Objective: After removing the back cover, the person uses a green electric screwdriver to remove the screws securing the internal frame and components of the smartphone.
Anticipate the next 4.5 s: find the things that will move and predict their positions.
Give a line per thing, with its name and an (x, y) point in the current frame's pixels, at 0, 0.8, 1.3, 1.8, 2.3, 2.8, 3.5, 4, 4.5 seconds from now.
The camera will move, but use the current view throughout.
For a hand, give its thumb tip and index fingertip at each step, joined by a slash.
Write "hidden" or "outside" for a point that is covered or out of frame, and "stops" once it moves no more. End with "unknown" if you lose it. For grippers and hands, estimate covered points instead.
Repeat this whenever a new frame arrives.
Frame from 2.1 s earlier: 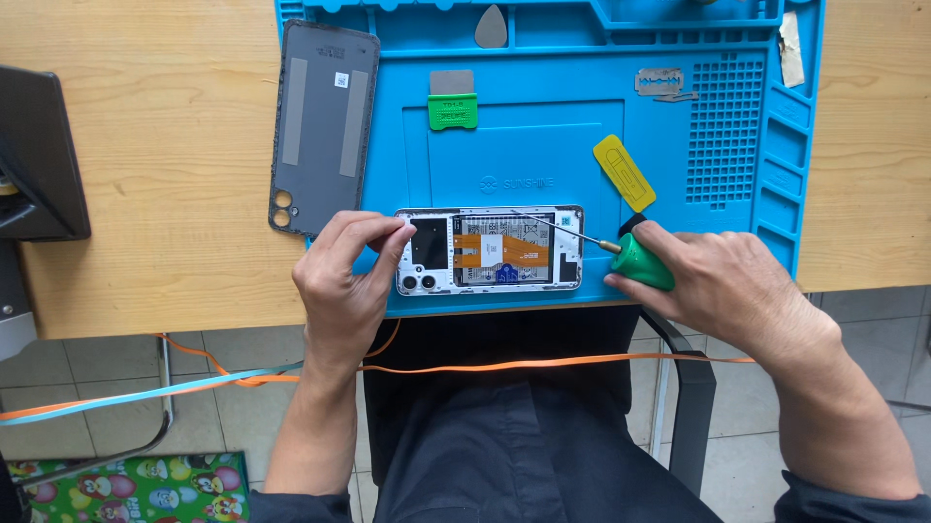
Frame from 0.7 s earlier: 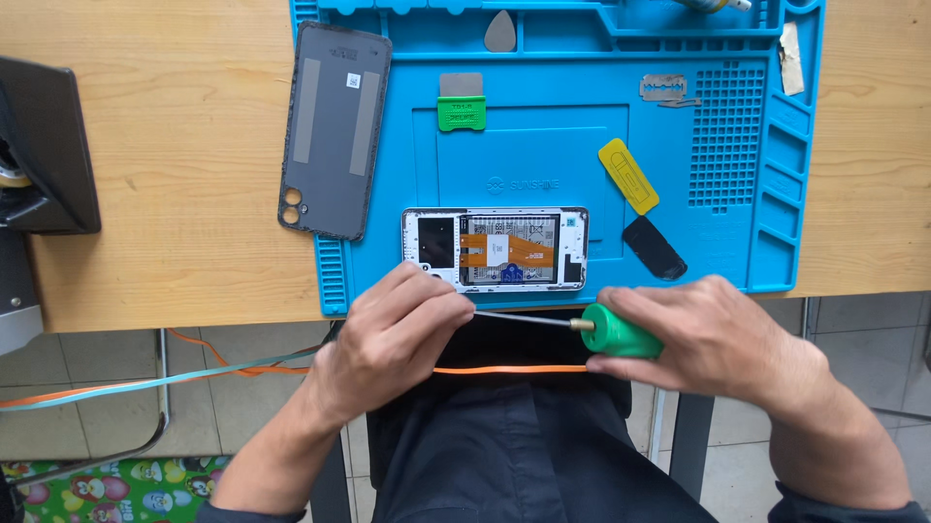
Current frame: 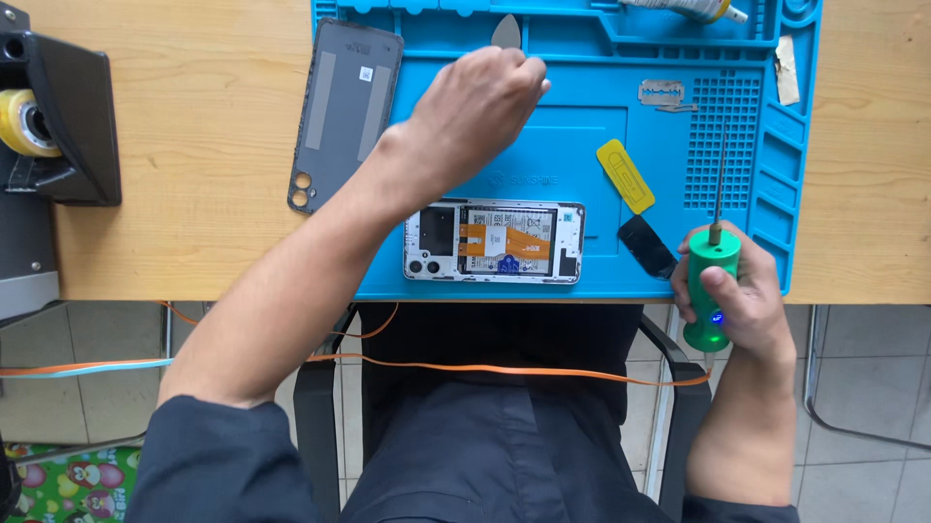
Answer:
opened white smartphone: (493, 241) (493, 241) (493, 241) (493, 241) (504, 251) (444, 204) (395, 201) (394, 202) (406, 205)
green electric screwdriver: (711, 285) (714, 290) (716, 289) (720, 290) (717, 290) (642, 355) (559, 369) (551, 367) (546, 360)
left hand: (543, 96)/(529, 101) (533, 87)/(547, 77) (538, 72)/(538, 73) (518, 137)/(541, 90) (484, 288)/(480, 223) (465, 251)/(469, 156) (366, 256)/(426, 149) (365, 258)/(432, 153) (382, 260)/(442, 159)
right hand: (706, 282)/(683, 266) (713, 283)/(687, 263) (715, 286)/(688, 262) (720, 285)/(694, 258) (722, 283)/(697, 257) (628, 380)/(616, 319) (531, 404)/(537, 347) (525, 400)/(527, 351) (522, 397)/(525, 344)

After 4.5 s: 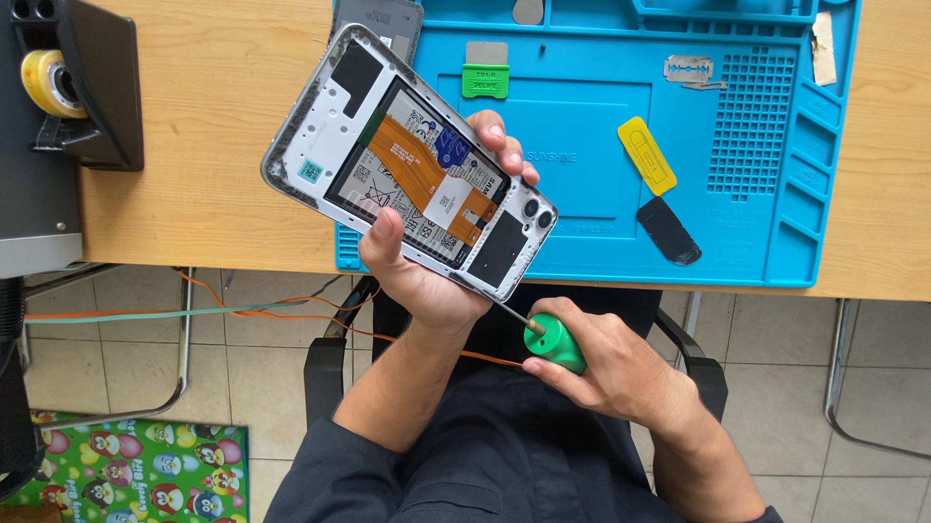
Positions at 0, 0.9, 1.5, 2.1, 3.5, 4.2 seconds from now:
opened white smartphone: (412, 164) (433, 163) (445, 154) (433, 147) (436, 154) (416, 147)
left hand: (385, 217)/(450, 118) (410, 209)/(470, 116) (425, 193)/(502, 115) (410, 180)/(487, 109) (413, 191)/(476, 107) (392, 186)/(460, 98)

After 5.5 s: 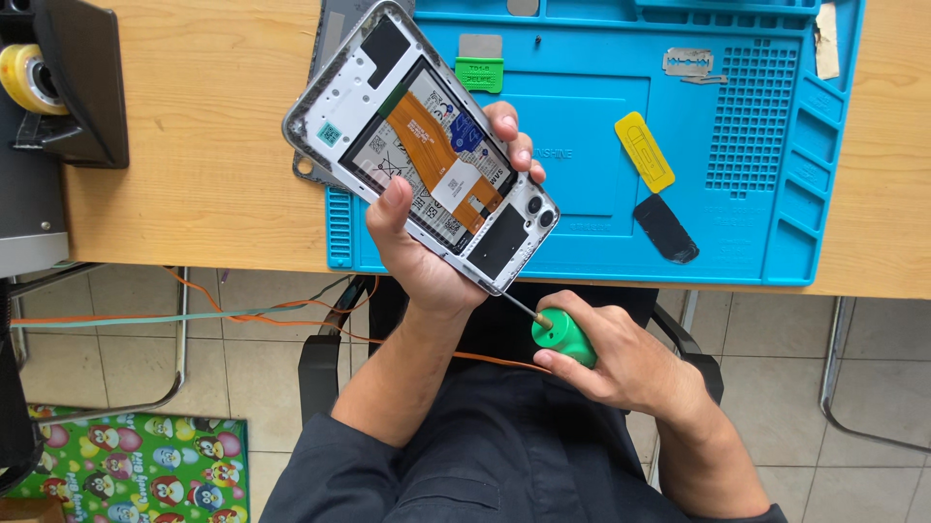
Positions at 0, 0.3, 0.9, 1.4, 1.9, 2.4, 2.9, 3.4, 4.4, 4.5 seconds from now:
opened white smartphone: (422, 150) (437, 154) (479, 138) (542, 192) stops
green electric screwdriver: (561, 336) (556, 332) (619, 324) (657, 312) (649, 301) (623, 313) (579, 306) (612, 327) (676, 310) (681, 308)
tiny black screw: hidden hidden hidden hidden hidden hidden hidden hidden (546, 29) (545, 54)
left hand: (401, 187)/(468, 100) (412, 192)/(482, 105) (461, 115)/(495, 82) (559, 154)/(578, 126) (480, 212)/(497, 186) (536, 198)/(539, 194) (553, 193)/(548, 198) (503, 82)/(504, 99) (544, 24)/(532, 30) (545, 12)/(528, 21)
right hand: (535, 368)/(536, 324) (530, 365)/(530, 318) (591, 357)/(586, 306) (646, 319)/(630, 279) (635, 307)/(626, 271) (602, 325)/(596, 286) (557, 333)/(556, 284) (586, 337)/(587, 295) (661, 320)/(673, 265) (672, 318)/(680, 262)

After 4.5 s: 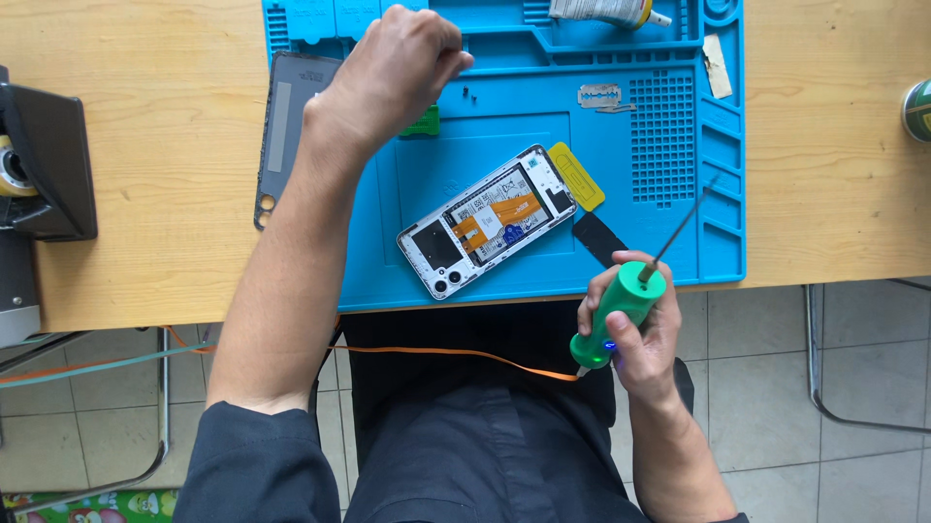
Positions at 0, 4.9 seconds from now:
green electric screwdriver: (620, 311) (609, 192)
left hand: (468, 66)/(455, 74) (253, 198)/(184, 166)
right hand: (611, 321)/(615, 269) outside

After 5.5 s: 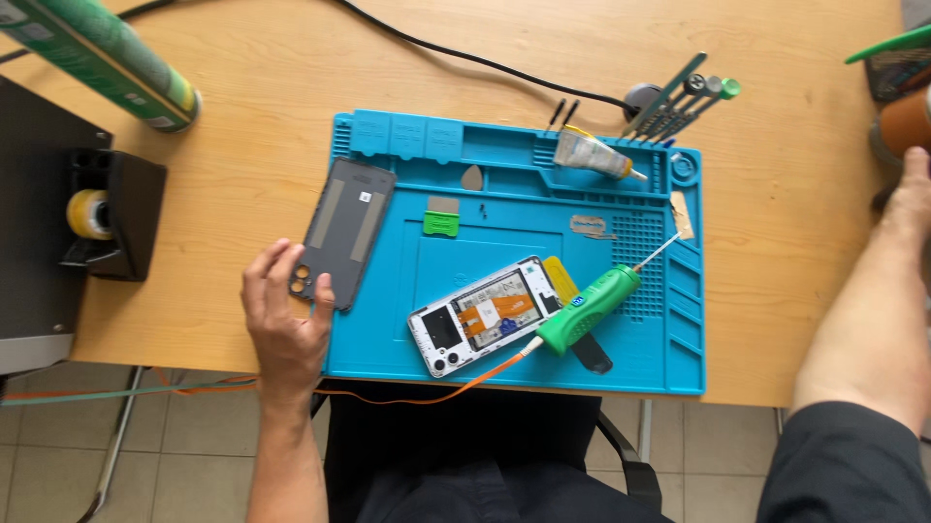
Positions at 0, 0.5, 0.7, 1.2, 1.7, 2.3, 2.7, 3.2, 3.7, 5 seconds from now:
opened white smartphone: (484, 317) (484, 317) (484, 317) (495, 315) (491, 314) (488, 311) (506, 325) (327, 297) (320, 300) (327, 286)
green electric screwdriver: (589, 308) (589, 308) (589, 308) (589, 308) (605, 328) (569, 417) (568, 415) (501, 444) (476, 449) (468, 455)
left hand: (322, 281)/(302, 252) (360, 309)/(346, 279) (431, 357)/(410, 295) (463, 373)/(449, 298) (453, 364)/(432, 288) (464, 336)/(439, 279) (489, 346)/(479, 308) (339, 338)/(370, 266) (295, 348)/(353, 251) (299, 323)/(367, 236)

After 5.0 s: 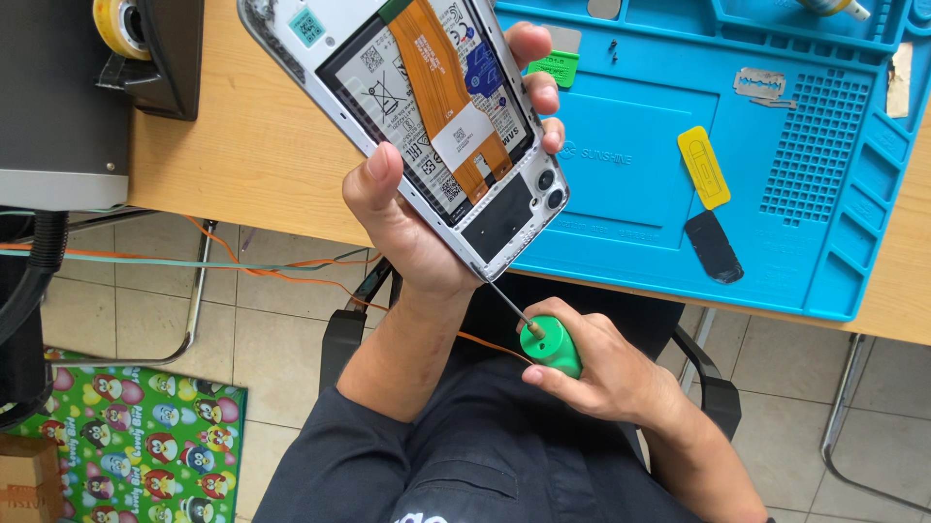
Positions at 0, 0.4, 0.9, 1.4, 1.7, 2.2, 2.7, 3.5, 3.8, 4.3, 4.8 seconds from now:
opened white smartphone: (417, 105) (427, 104) (454, 106) (481, 108) (480, 137) (488, 167) (528, 162) (538, 161) (523, 155) (475, 129) (440, 111)
green electric screwdriver: (550, 346) (554, 342) (560, 347) (567, 345) (625, 336) (613, 313) (616, 307) (613, 306) (610, 309) (595, 327) (579, 330)
left hand: (382, 151)/(476, 31) (388, 141)/(486, 32) (407, 129)/(514, 42) (432, 118)/(541, 50) (437, 125)/(546, 82) (434, 149)/(550, 124) (478, 146)/(584, 123) (490, 145)/(592, 121) (475, 133)/(588, 123) (424, 120)/(539, 70) (382, 110)/(502, 50)
right hand: (523, 382)/(524, 338) (527, 378)/(531, 332) (534, 382)/(537, 339) (539, 383)/(542, 337) (589, 379)/(605, 318) (587, 344)/(610, 303) (594, 340)/(612, 294) (593, 341)/(600, 285) (587, 346)/(602, 296) (567, 366)/(581, 313) (547, 367)/(561, 314)

